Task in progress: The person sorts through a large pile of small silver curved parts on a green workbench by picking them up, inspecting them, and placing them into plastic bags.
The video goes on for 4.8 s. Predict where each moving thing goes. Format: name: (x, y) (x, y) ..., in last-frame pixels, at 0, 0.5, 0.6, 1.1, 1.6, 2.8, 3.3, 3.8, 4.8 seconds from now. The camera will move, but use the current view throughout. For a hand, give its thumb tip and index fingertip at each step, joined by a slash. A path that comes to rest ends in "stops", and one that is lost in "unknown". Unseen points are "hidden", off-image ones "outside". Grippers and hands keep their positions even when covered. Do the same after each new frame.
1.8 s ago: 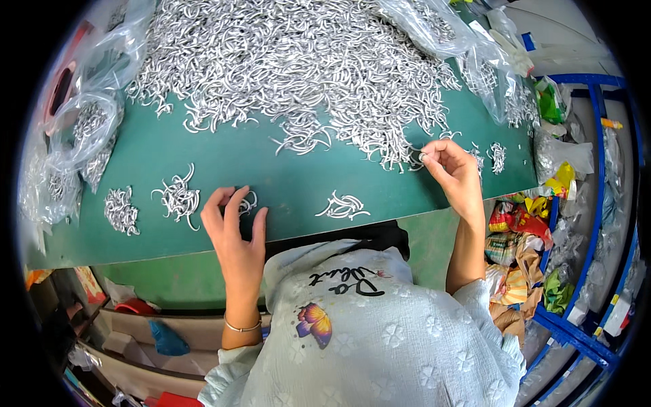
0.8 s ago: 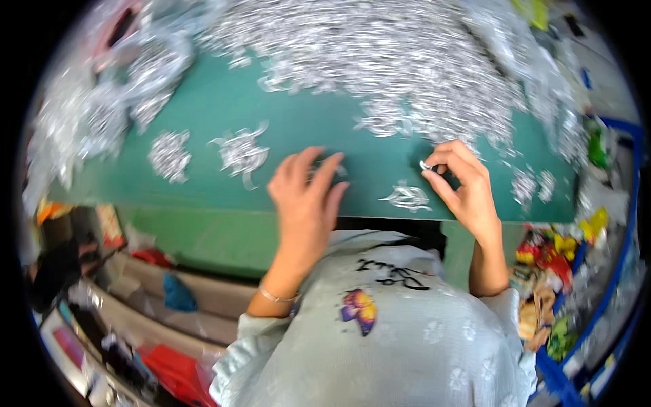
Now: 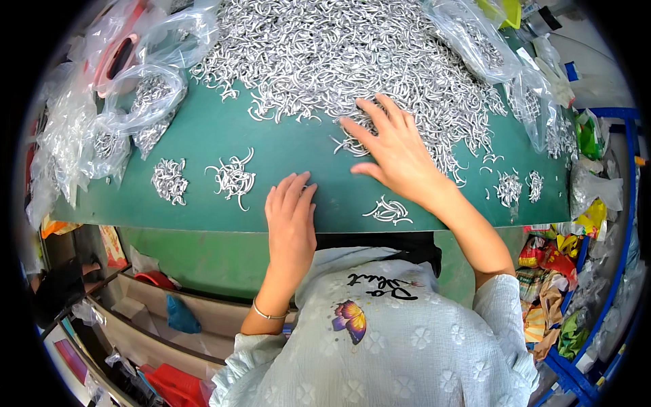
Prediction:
small cluster of silver curved parts: (299, 191) (299, 191) (299, 191) (299, 198) (300, 194) (285, 200) (289, 256) (177, 167) hidden
heap of short silver curved parts: (170, 180) (170, 180) (170, 180) (170, 180) (170, 180) (170, 180) (170, 180) (170, 180) (187, 168)
left hand: (308, 208)/(313, 189) (302, 208)/(305, 190) (303, 208)/(306, 189) (302, 210)/(303, 186) (316, 207)/(318, 196) (314, 236)/(337, 234) (290, 229)/(305, 241) (173, 166)/(174, 160) (201, 159)/(190, 156)
right hand: (363, 160)/(356, 128) (362, 142)/(354, 133) (352, 131)/(343, 124) (324, 204)/(318, 187) (406, 151)/(396, 143) (305, 215)/(290, 190) (333, 239)/(325, 229) (415, 175)/(415, 162) (365, 191)/(362, 182)

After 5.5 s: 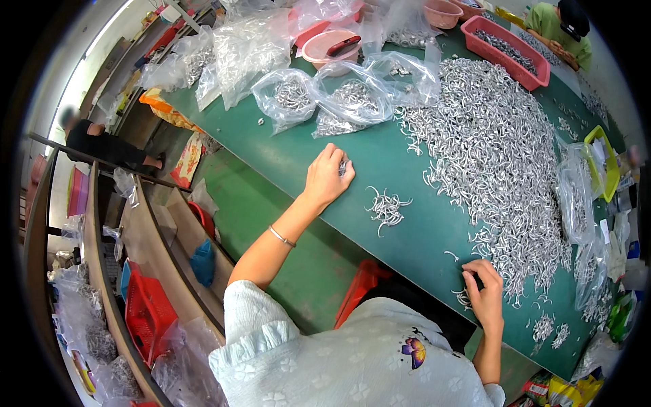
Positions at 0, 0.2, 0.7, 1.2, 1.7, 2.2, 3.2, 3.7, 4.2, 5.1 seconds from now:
heap of short silver curved parts: (342, 167) (332, 157) (312, 141) (335, 80) hidden hidden hidden hidden hidden hidden
small handful of silver curved parts: hidden hidden (331, 175) (331, 175) (331, 175) (340, 177) (309, 214) (324, 214) (330, 214) (330, 216)
left hand: (349, 164)/(343, 160) (341, 152)/(335, 151) (307, 119)/(310, 123) (324, 57)/(331, 64) (337, 83)/(345, 76) (347, 185)/(343, 169) (296, 214)/(300, 193) (300, 220)/(299, 198) stops
right hand: (465, 275)/(466, 269) (467, 274)/(468, 269) (475, 271)/(475, 268) (473, 272)/(473, 269) (474, 273)/(474, 271) (468, 272)/(468, 268) (309, 223)/(309, 204) (328, 206)/(319, 194) (328, 198)/(323, 195) (330, 196)/(328, 190)

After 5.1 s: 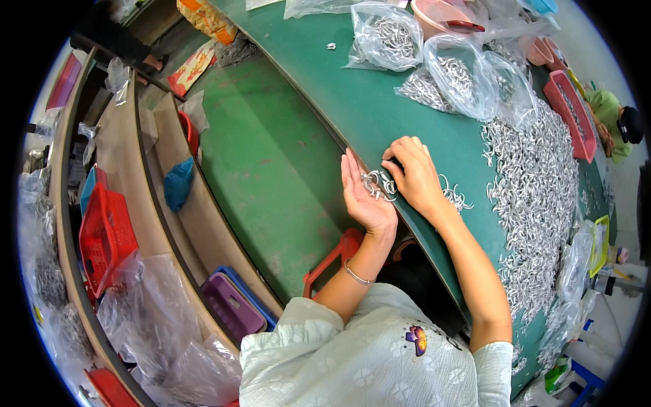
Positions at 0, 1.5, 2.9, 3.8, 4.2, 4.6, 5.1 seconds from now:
small handful of silver curved parts: (378, 185) (370, 226) hidden (438, 227) (431, 223) (421, 157) hidden
single silver part: hidden hidden hidden (493, 250) (494, 254) (482, 263) (485, 274)
left hand: (345, 176)/(344, 151) (352, 208)/(368, 185) unknown
right hand: (387, 164)/(389, 157) (411, 219)/(404, 216) (461, 250)/(460, 220) (504, 242)/(489, 227) (508, 250)/(491, 231) (491, 259)/(480, 243) (493, 270)/(486, 254)

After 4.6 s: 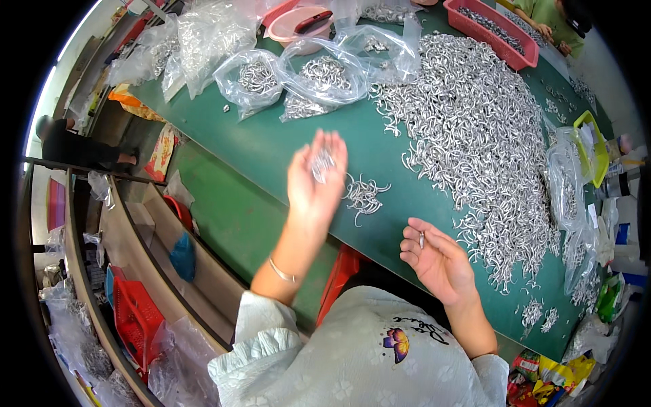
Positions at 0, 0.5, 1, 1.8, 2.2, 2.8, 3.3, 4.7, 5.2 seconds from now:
heap of small silver parts: (532, 313) (532, 313) (532, 313) (532, 313) (532, 313) (532, 313) (532, 313) (516, 310) (503, 316)
single silver part: (421, 239) (438, 247) (444, 249) hidden hidden hidden hidden hidden hidden
left hand: (306, 144)/(316, 131) (295, 49)/(303, 47) (316, 98)/(332, 87) (313, 106)/(338, 92) (304, 101)/(322, 87) (305, 104)/(311, 99) (371, 164)/(386, 144) (493, 314)/(491, 333) (491, 307)/(498, 324)
right hand: (432, 231)/(410, 220) (446, 240)/(431, 226) (451, 245)/(440, 231) (443, 240)/(437, 230) (445, 239)/(438, 230) (453, 241)/(448, 231) (512, 295)/(508, 281) (500, 314)/(519, 297) (487, 321)/(504, 304)

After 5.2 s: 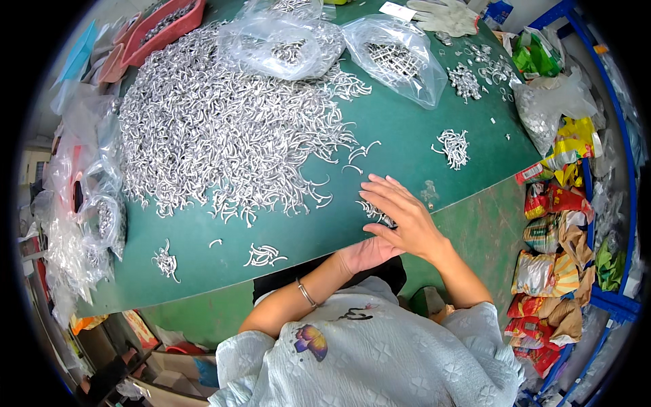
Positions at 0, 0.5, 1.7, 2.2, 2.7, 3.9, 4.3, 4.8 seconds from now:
heap of small silver parts: (376, 211) hidden (328, 271) (285, 247) (265, 235) (247, 221) stops
large clear plastic bag of silver parts: (282, 48) (282, 48) (273, 42) (291, 43) (278, 42) (297, 45) stops
left hand: (372, 206)/(406, 208) (378, 214)/(405, 215) (336, 241)/(354, 247) (285, 219)/(300, 217) (264, 211)/(279, 206) (248, 200)/(255, 199) stops
right hand: (368, 230)/(362, 200) (377, 254)/(368, 240) (300, 51)/(313, 25) (343, 15)/(346, 17) (305, 51)/(289, 39) (317, 38)/(319, 36) (308, 42)/(310, 45) (315, 26)/(317, 30)

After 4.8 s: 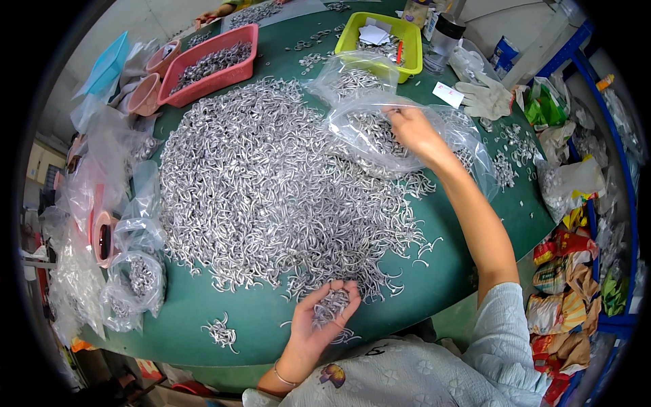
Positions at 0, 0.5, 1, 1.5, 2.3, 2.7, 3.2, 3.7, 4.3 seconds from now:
a few silver curved parts: hidden hidden hidden (391, 127) hidden hidden (420, 142) (405, 168) (416, 210)
right hand: (386, 113)/(383, 114) (366, 120)/(378, 115) (376, 111)/(386, 113) (388, 107)/(377, 114) (367, 128)/(368, 121) (379, 125)/(380, 130) (422, 121)/(406, 129) (424, 146)/(386, 140) (413, 213)/(393, 191)

